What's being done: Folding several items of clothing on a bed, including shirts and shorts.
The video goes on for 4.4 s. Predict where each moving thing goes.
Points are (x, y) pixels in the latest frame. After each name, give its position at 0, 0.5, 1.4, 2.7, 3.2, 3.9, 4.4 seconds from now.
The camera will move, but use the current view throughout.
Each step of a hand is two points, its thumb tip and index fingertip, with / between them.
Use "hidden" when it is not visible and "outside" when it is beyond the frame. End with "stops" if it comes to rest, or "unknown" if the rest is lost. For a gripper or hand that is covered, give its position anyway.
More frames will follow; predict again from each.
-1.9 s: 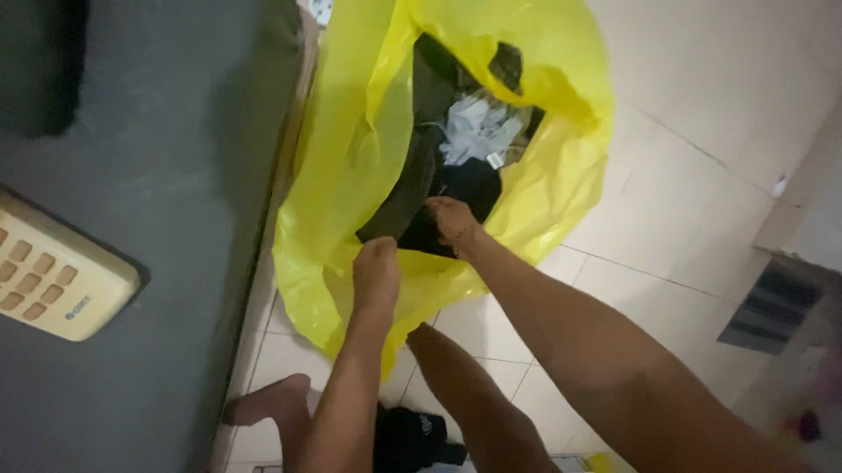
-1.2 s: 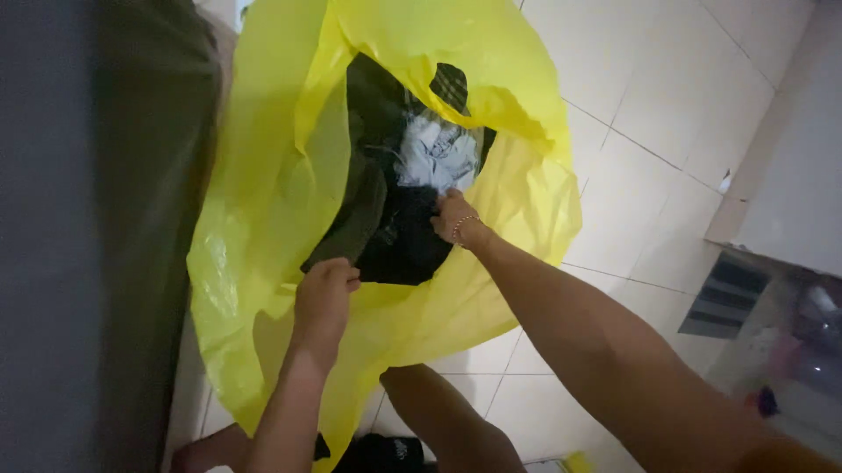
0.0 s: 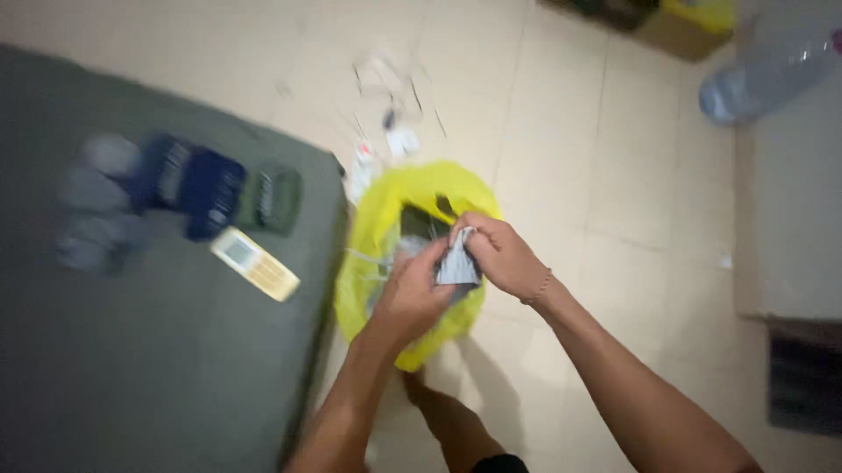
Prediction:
light gray shorts: (445, 263) outside outside outside outside outside outside
left hand: (449, 276)/(444, 227) outside outside unknown
right hand: (465, 235)/(451, 239) (120, 368)/(11, 289) unknown

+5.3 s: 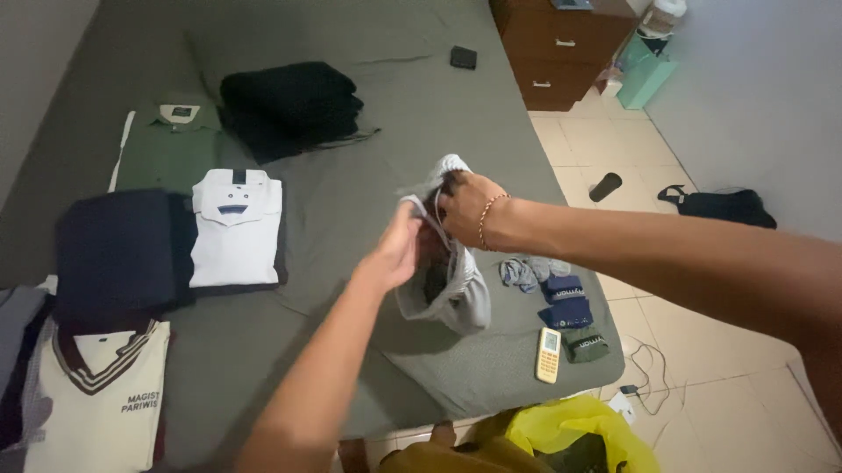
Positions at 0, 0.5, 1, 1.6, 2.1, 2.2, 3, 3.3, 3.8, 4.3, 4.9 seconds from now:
light gray shorts: (445, 263) (418, 266) (430, 275) (384, 271) (389, 220) (386, 218) (382, 283) (383, 302) (438, 272) (407, 282) (411, 287)
left hand: (414, 201)/(445, 220) (376, 193)/(435, 191) (410, 218)/(421, 223) (367, 281)/(360, 287) (362, 227)/(330, 228) (358, 242)/(322, 221) (345, 199)/(355, 195) (339, 239)/(334, 244) (408, 239)/(404, 250) (415, 223)/(413, 224) (409, 243)/(398, 227)
right hand: (461, 232)/(464, 222) (455, 220)/(443, 213) (443, 212)/(453, 207) (438, 200)/(449, 177) (479, 166)/(466, 137) (486, 162)/(474, 130) (435, 250)/(437, 242) (441, 229)/(445, 234) (452, 224)/(454, 217) (448, 208)/(451, 211) (418, 228)/(410, 221)

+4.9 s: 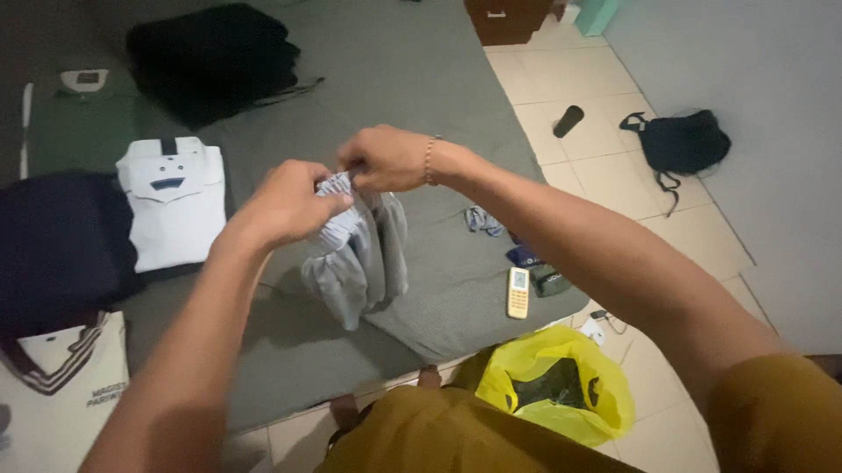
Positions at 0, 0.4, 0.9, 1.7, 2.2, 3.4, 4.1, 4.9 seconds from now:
light gray shorts: (355, 250) (337, 237) (360, 240) (376, 170) (365, 193) (324, 254) (314, 258) (327, 260)
left hand: (346, 202)/(333, 185) (335, 180)/(345, 167) (344, 196)/(337, 186) (288, 185)/(270, 172) (256, 167)/(247, 167) (253, 349)/(255, 358) (248, 223)/(224, 199) (228, 226)/(208, 231)
right hand: (354, 184)/(345, 177) (345, 187)/(350, 173) (352, 204)/(357, 186) (474, 122)/(470, 113) (465, 137)/(464, 136) (252, 168)/(253, 156) (287, 232)/(272, 217) (384, 180)/(399, 172)

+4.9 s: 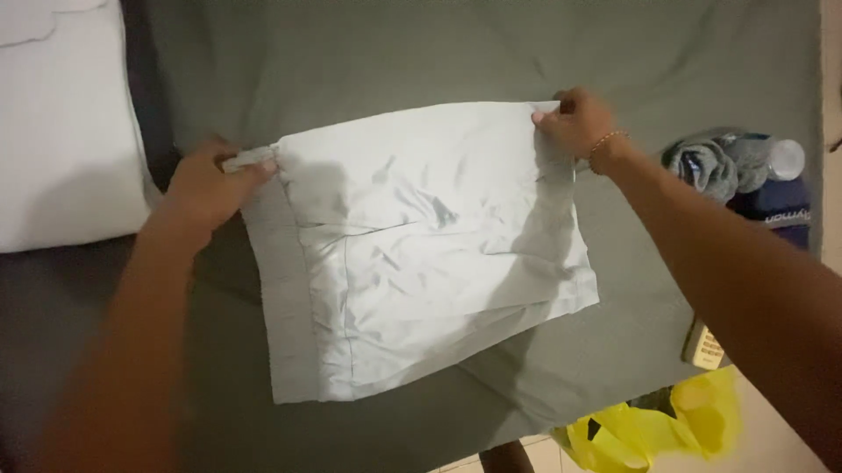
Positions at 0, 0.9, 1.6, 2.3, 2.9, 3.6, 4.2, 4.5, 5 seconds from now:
light gray shorts: (421, 243) (413, 252) (387, 244) (466, 210) (458, 214) (461, 219) (430, 258) (421, 261) (424, 244)
left hand: (266, 163)/(229, 155) (252, 154)/(231, 191) (326, 182)/(304, 171) (589, 149)/(557, 109) (575, 118)/(565, 112) (565, 102)/(565, 99) (466, 386)/(448, 368) (407, 401)/(401, 381) (384, 417)/(391, 402)
right hand: (536, 115)/(559, 100) (537, 119)/(545, 121) (580, 131)/(585, 141) (602, 292)/(604, 278) (597, 294)/(586, 292) (593, 292)/(593, 300) (603, 294)/(605, 305) (609, 301)/(597, 314) (603, 284)/(602, 302)

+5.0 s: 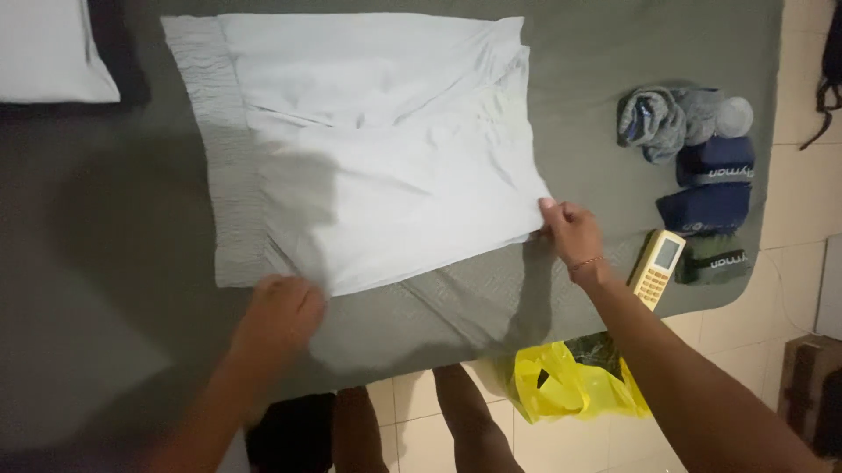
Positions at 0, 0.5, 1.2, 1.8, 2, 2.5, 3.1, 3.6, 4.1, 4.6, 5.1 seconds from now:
light gray shorts: (362, 147) (364, 151) (338, 151) (341, 161) (329, 171) (306, 145) (313, 142) (295, 138) (307, 151) (281, 153) (279, 157)
left hand: (310, 312)/(318, 298) (315, 307)/(330, 290) (291, 242)/(257, 198) (231, 124)/(296, 133) (284, 87)/(334, 118) (355, 75)/(343, 71) (273, 44)/(269, 43) (235, 16)/(213, 3) (216, 45)/(207, 21) (323, 113)/(320, 85) (355, 78)/(323, 14)
right hand: (540, 205)/(540, 227) (543, 208)/(543, 231) (493, 215)/(508, 222) (450, 212)/(451, 185) (348, 253)/(335, 210) (328, 243)/(320, 208) (293, 280)/(287, 262) (275, 287)/(261, 268) (277, 296)/(270, 285) (302, 279)/(310, 276) (348, 247)/(369, 201)

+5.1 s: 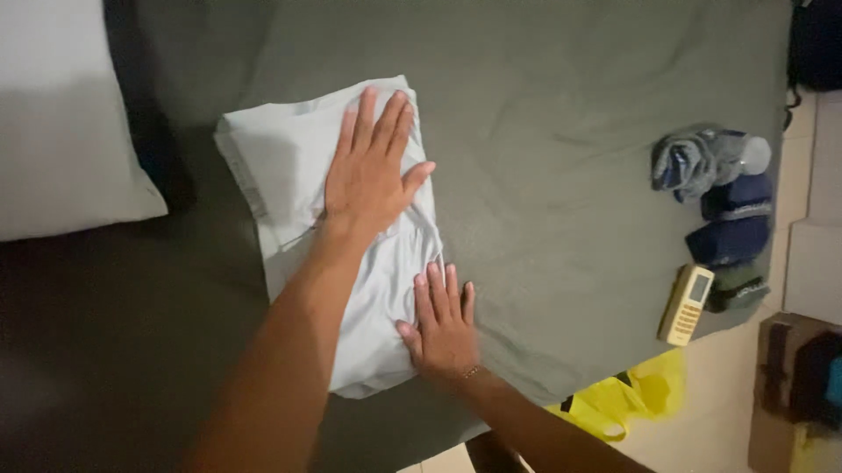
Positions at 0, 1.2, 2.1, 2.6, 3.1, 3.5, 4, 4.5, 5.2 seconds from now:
light gray shorts: (349, 236) (319, 206) (231, 199) (264, 221) (235, 300) outside outside outside outside
left hand: (432, 166)/(405, 107) (347, 350)/(286, 328) (239, 362)/(195, 372) (241, 330)/(260, 315) (206, 396)/(236, 361) outside outside outside outside
right hand: (408, 321)/(428, 275) (330, 351)/(274, 333) (231, 135)/(198, 71) (210, 105)/(247, 61) (206, 184)/(240, 175) outside outside outside (8, 371)/outside

